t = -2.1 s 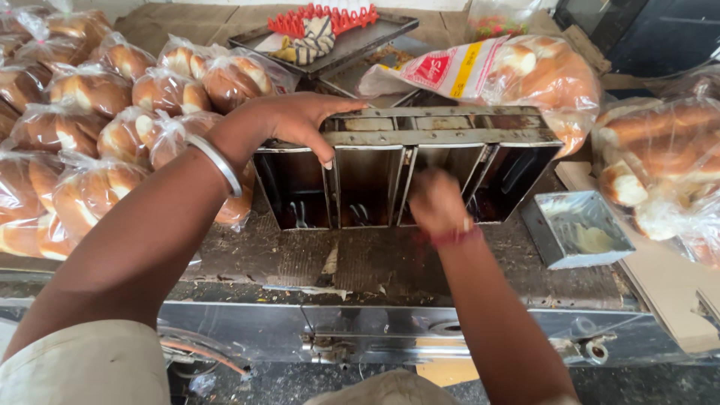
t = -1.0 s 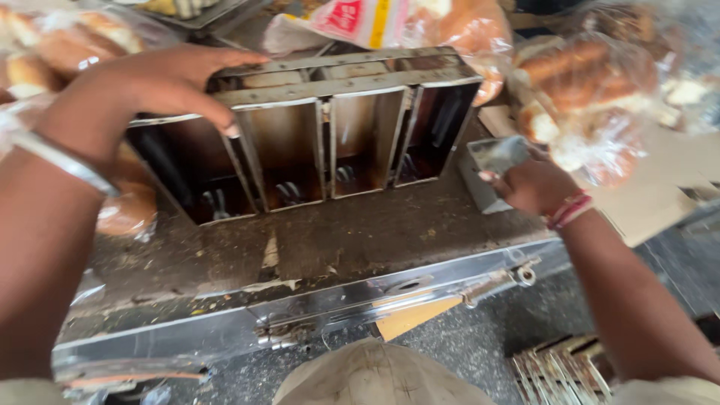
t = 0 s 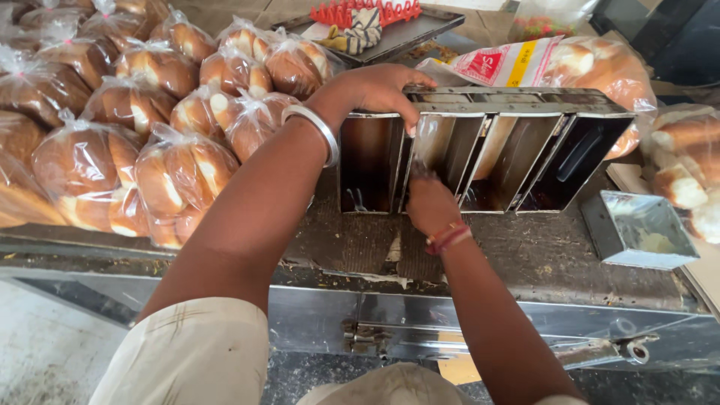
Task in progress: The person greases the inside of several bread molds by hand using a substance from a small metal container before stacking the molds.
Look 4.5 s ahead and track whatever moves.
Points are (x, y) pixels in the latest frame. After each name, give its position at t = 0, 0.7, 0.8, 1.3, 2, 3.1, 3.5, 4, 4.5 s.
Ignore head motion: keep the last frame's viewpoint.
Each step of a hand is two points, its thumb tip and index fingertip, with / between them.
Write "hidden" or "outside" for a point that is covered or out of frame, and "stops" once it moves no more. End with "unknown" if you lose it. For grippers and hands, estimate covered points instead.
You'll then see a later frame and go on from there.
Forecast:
four-compartment metal bread mold: (478, 150) (464, 139) (469, 140) (473, 136) (451, 148) (455, 166) (459, 158) (465, 157) (475, 195)
left hand: (408, 134)/(433, 85) (408, 126)/(419, 87) (409, 126)/(420, 82) (408, 131)/(421, 82) (397, 138)/(417, 84) (427, 154)/(409, 92) (437, 161)/(424, 90) (454, 159)/(427, 93) (469, 239)/(476, 167)
right hand: (413, 192)/(412, 175) (371, 196)/(366, 159) (359, 174)/(358, 136) (346, 161)/(348, 158) (527, 258)/(539, 256) (633, 296)/(642, 286) (647, 271)/(658, 275) (602, 272)/(641, 248) outside/(543, 369)

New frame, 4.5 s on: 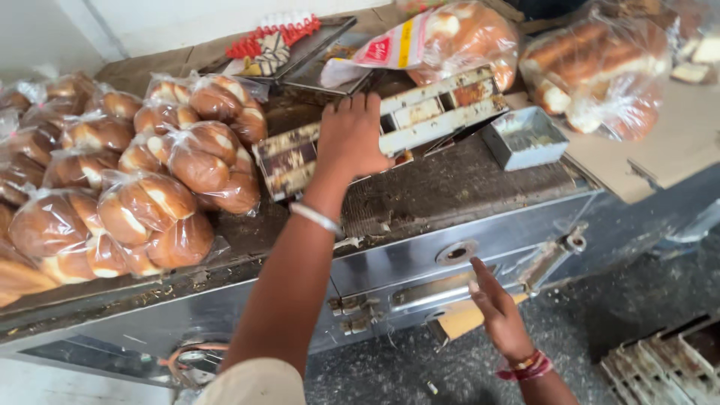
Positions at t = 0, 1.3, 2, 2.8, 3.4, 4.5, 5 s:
four-compartment metal bread mold: (380, 129) outside outside outside hidden hidden hidden
left hand: (386, 164)/(373, 107) (716, 361)/(699, 362) outside outside outside outside outside
right hand: (474, 284)/(477, 256) outside outside (639, 376)/(612, 384) outside (191, 396)/outside outside

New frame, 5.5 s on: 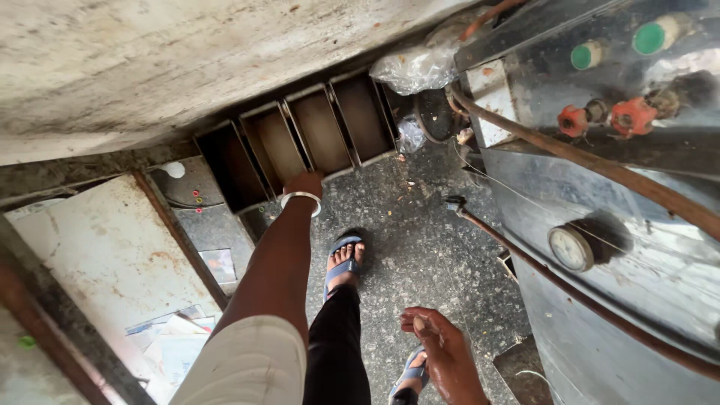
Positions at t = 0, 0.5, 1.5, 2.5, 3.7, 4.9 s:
four-compartment metal bread mold: (298, 137) (382, 272) hidden hidden hidden hidden
left hand: (317, 187)/(318, 175) (378, 280)/(374, 265) unknown
right hand: (421, 319)/(407, 314) (483, 389)/(456, 364) unknown

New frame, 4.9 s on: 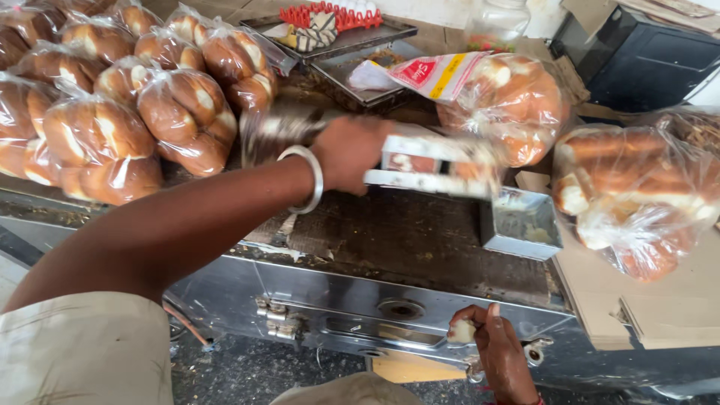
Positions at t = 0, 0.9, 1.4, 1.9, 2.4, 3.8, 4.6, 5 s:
left hand: (364, 169)/(384, 121) (377, 137)/(365, 91) (348, 93)/(345, 87) (330, 69)/(345, 78) (335, 79)/(336, 89) (338, 122)/(325, 98) (335, 126)/(315, 98) (338, 130)/(316, 101)
right hand: (497, 297)/(454, 323) (444, 263)/(409, 281) (287, 192)/(280, 174) (228, 184)/(240, 157) (239, 215)/(278, 227) (354, 198)/(362, 191) (413, 203)/(426, 196) (479, 234)/(485, 244)

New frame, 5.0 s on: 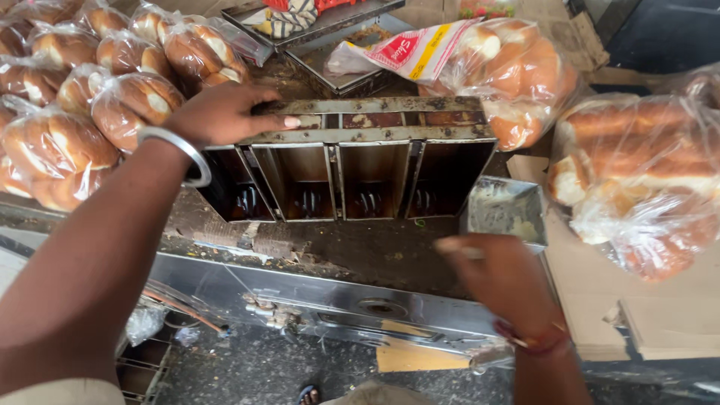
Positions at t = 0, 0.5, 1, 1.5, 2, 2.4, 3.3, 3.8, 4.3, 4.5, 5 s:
four-compartment metal bread mold: (340, 160) (345, 159) (334, 154) (329, 158) (336, 156) (337, 155) (330, 153) (328, 147) (325, 152) (324, 136) (333, 140)
left hand: (288, 128)/(269, 94) (290, 124)/(276, 91) (285, 121)/(276, 95) (288, 124)/(276, 97) (286, 153)/(293, 72) (286, 141)/(288, 86) (267, 150)/(278, 88) (267, 147)/(280, 90) (265, 148)/(281, 92) (266, 133)/(280, 86) (270, 127)/(282, 83)
right hand: (446, 235)/(458, 242) (451, 269)/(492, 237) (491, 234)/(480, 222) (489, 242)/(478, 228) (437, 209)/(434, 196) (430, 183)/(426, 169) (361, 181)/(357, 147) (368, 158)/(367, 130) (366, 166)/(360, 164) (374, 137)/(366, 134) (304, 163)/(294, 129)

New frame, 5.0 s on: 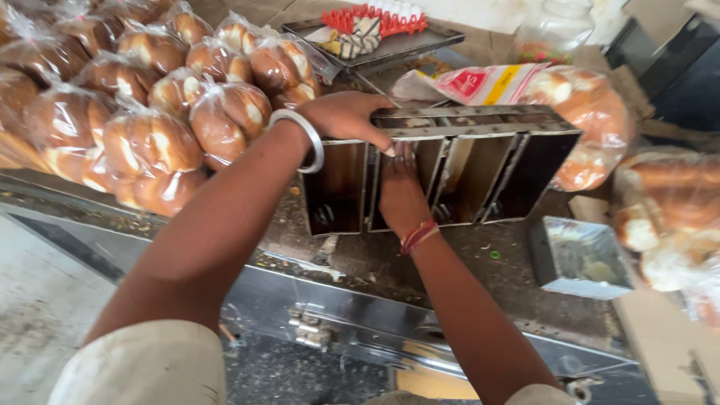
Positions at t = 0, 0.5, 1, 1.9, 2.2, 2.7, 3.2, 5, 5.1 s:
four-compartment metal bread mold: (436, 169) (436, 154) (441, 160) (430, 172) (412, 171) (387, 95) (382, 176) (425, 171) (426, 173)
left hand: (383, 150)/(388, 110) (396, 153)/(391, 103) (400, 149)/(389, 110) (281, 114)/(288, 83) (303, 191)/(283, 161) (387, 86)/(373, 50) (539, 163)/(541, 140) (360, 146)/(323, 118) (356, 146)/(320, 108)
right hand: (392, 187)/(390, 154) (398, 176)/(400, 159) (338, 192)/(333, 160) (495, 256)/(494, 270) (515, 271)/(531, 277) (570, 295)/(578, 296) (664, 316)/(659, 338) (423, 281)/(423, 288) (359, 272)/(359, 287)

